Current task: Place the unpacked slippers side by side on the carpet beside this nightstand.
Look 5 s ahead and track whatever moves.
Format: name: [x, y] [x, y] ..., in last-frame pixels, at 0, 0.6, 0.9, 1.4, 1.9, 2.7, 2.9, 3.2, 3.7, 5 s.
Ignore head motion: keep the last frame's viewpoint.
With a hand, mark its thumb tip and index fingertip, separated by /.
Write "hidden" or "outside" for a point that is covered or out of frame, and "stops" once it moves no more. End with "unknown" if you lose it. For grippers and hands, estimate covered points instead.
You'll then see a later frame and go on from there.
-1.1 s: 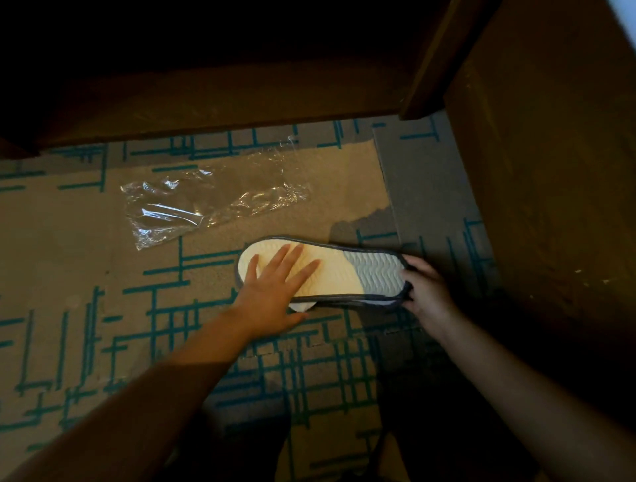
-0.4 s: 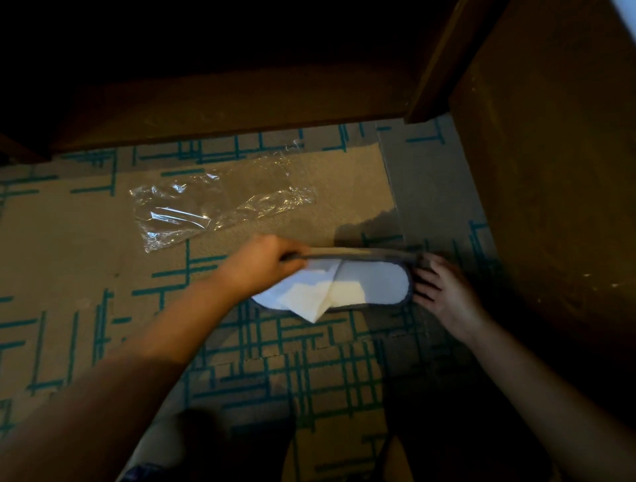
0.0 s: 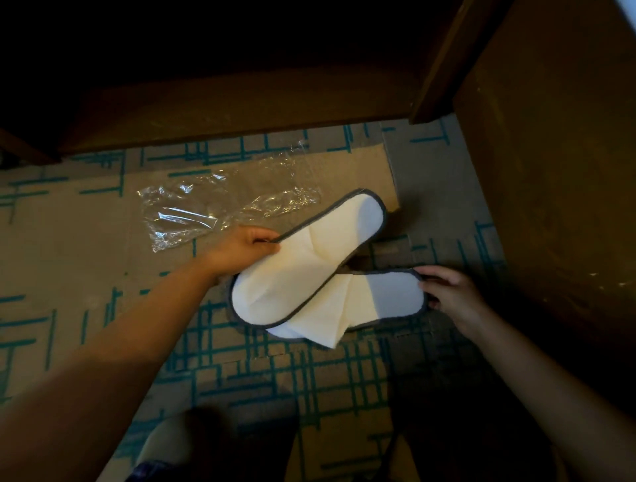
white slipper with grey trim: [308, 258] [326, 254] [333, 252] [336, 249] [345, 244] [372, 212] [373, 211] [375, 209] [382, 202] [384, 194]
white slipper with grey trim: [345, 303] [339, 326] [342, 327] [347, 323] [352, 312] [375, 278] [375, 276] [389, 273] [400, 265] [403, 256]
left hand: [280, 246]/[287, 242] [274, 265]/[262, 242] [293, 299]/[289, 259] [291, 351]/[284, 277] [299, 337]/[298, 264] [335, 290]/[334, 234] [345, 266]/[351, 229] [345, 259]/[353, 224] [356, 266]/[357, 221] [352, 266]/[358, 213]
right hand: [417, 285]/[411, 269] [413, 293]/[404, 278] [414, 297]/[407, 282] [370, 330]/[363, 260] [367, 312]/[355, 251] [363, 301]/[359, 247] [349, 315]/[349, 270] [365, 311]/[367, 268] [371, 300]/[373, 258] [380, 283]/[379, 245]

